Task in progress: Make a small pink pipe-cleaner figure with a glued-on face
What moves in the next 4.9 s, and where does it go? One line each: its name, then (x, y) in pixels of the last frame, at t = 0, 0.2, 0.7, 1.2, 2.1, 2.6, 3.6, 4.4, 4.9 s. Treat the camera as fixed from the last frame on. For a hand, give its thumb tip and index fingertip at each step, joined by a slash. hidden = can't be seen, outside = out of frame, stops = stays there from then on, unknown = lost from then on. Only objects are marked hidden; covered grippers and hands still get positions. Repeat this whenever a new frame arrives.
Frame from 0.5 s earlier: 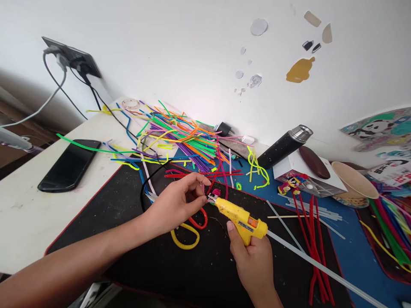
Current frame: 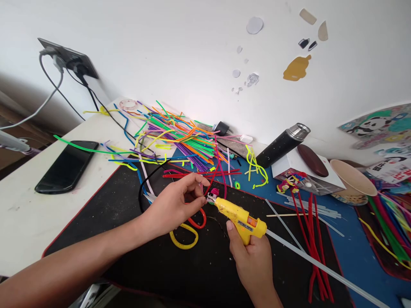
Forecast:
yellow hot glue gun: (239, 219) (239, 218) (267, 212) (261, 211) (253, 209) stops
tiny face detail piece: (206, 198) (207, 198) hidden hidden hidden (226, 224) (224, 230) hidden hidden
left hand: (207, 199)/(209, 187) (208, 200)/(210, 188) (214, 201)/(212, 192) (218, 201)/(212, 198) (225, 214)/(216, 209) (229, 227)/(222, 221) (228, 233)/(224, 230) (211, 207)/(221, 186) (211, 203)/(219, 190)
right hand: (228, 222)/(224, 227) (229, 221)/(226, 231) (263, 211)/(252, 214) (266, 205)/(246, 209) (239, 226)/(235, 243) (231, 221)/(219, 225) (225, 226)/(223, 232) (243, 220)/(240, 228) (231, 209)/(228, 213)

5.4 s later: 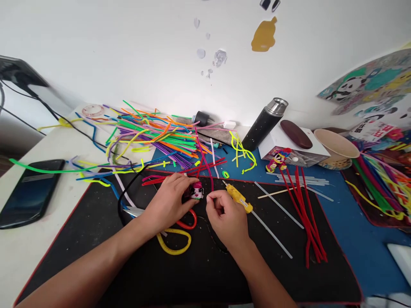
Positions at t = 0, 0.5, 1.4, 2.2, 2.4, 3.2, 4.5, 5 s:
right hand: (209, 198)/(207, 201) (207, 198)/(205, 201) (206, 198)/(205, 202) (206, 199)/(205, 203) (206, 199)/(205, 203) (207, 198)/(204, 199) (206, 199)/(199, 195) (205, 200)/(198, 196)

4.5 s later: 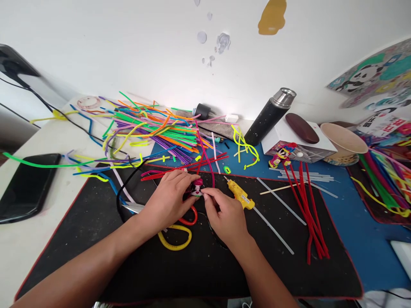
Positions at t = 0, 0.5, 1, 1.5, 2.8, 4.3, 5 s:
pink figure head with black-and-white face: (196, 187) (196, 187) (196, 188) (195, 182) (193, 169) stops
left hand: (195, 194)/(201, 179) (194, 195)/(201, 179) (196, 194)/(201, 179) (194, 187)/(200, 171) (194, 177)/(199, 158) (191, 174)/(194, 164) (191, 183)/(196, 159)
right hand: (207, 196)/(199, 191) (206, 196)/(199, 192) (207, 196)/(200, 192) (212, 189)/(205, 187) (198, 177)/(194, 154) (197, 178)/(191, 159) (200, 177)/(192, 160)

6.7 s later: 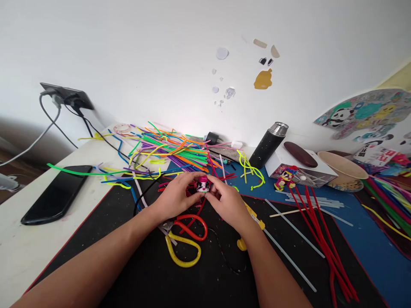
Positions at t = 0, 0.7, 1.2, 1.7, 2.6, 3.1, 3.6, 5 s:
pink figure head with black-and-white face: (203, 185) (190, 167) (202, 185) (204, 189) (216, 178) stops
pink coiled pipe-cleaner body: hidden (187, 196) hidden hidden (187, 194) (187, 192) (192, 188) (105, 123)
left hand: (201, 192)/(206, 176) (193, 174)/(190, 160) (200, 191)/(208, 176) (200, 193)/(218, 182) (190, 193)/(183, 191) (190, 195)/(188, 191) (194, 196)/(197, 185) (121, 124)/(124, 130)
right hand: (208, 193)/(203, 177) (214, 182)/(209, 176) (213, 181)/(209, 178) (208, 185)/(205, 183) (223, 172)/(221, 176) (223, 173)/(221, 176) (223, 172)/(220, 176) (225, 171)/(221, 173)

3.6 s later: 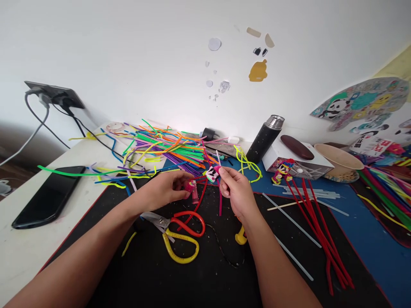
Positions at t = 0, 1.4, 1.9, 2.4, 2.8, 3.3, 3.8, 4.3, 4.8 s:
pink figure head with black-and-white face: (212, 174) (214, 172) (219, 170) (210, 176) (223, 167) (226, 165) (224, 167) (221, 170) (217, 171)
pink coiled pipe-cleaner body: (188, 185) (89, 119) (198, 180) (202, 188) (206, 192) (204, 188) stops
left hand: (190, 193)/(194, 181) (105, 120)/(111, 127) (205, 187)/(199, 181) (209, 192)/(203, 183) (214, 200)/(207, 189) (212, 195)/(206, 186) (208, 189)/(205, 183) (209, 191)/(204, 183) (210, 194)/(206, 184)
right hand: (218, 168)/(216, 172) (221, 166)/(217, 169) (226, 164)/(222, 167) (219, 169)/(214, 173) (229, 163)/(225, 170) (233, 163)/(229, 172) (231, 163)/(227, 174) (228, 165)/(224, 175) (227, 164)/(222, 169)

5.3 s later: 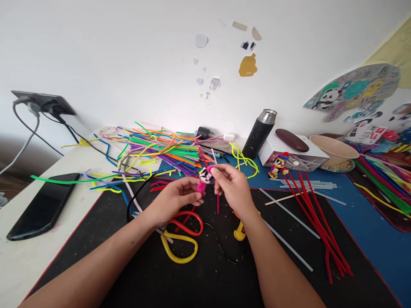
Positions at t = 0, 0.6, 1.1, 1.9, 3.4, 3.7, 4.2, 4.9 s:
pink coiled pipe-cleaner body: (201, 187) (202, 189) (202, 190) (203, 190) (198, 196) (197, 192) (194, 191) (195, 194)
left hand: (206, 195)/(204, 186) (206, 197)/(205, 188) (207, 199)/(204, 191) (209, 199)/(205, 192) (205, 191)/(204, 195) (204, 187)/(205, 185) (200, 181)/(202, 183) (202, 187)/(204, 189)

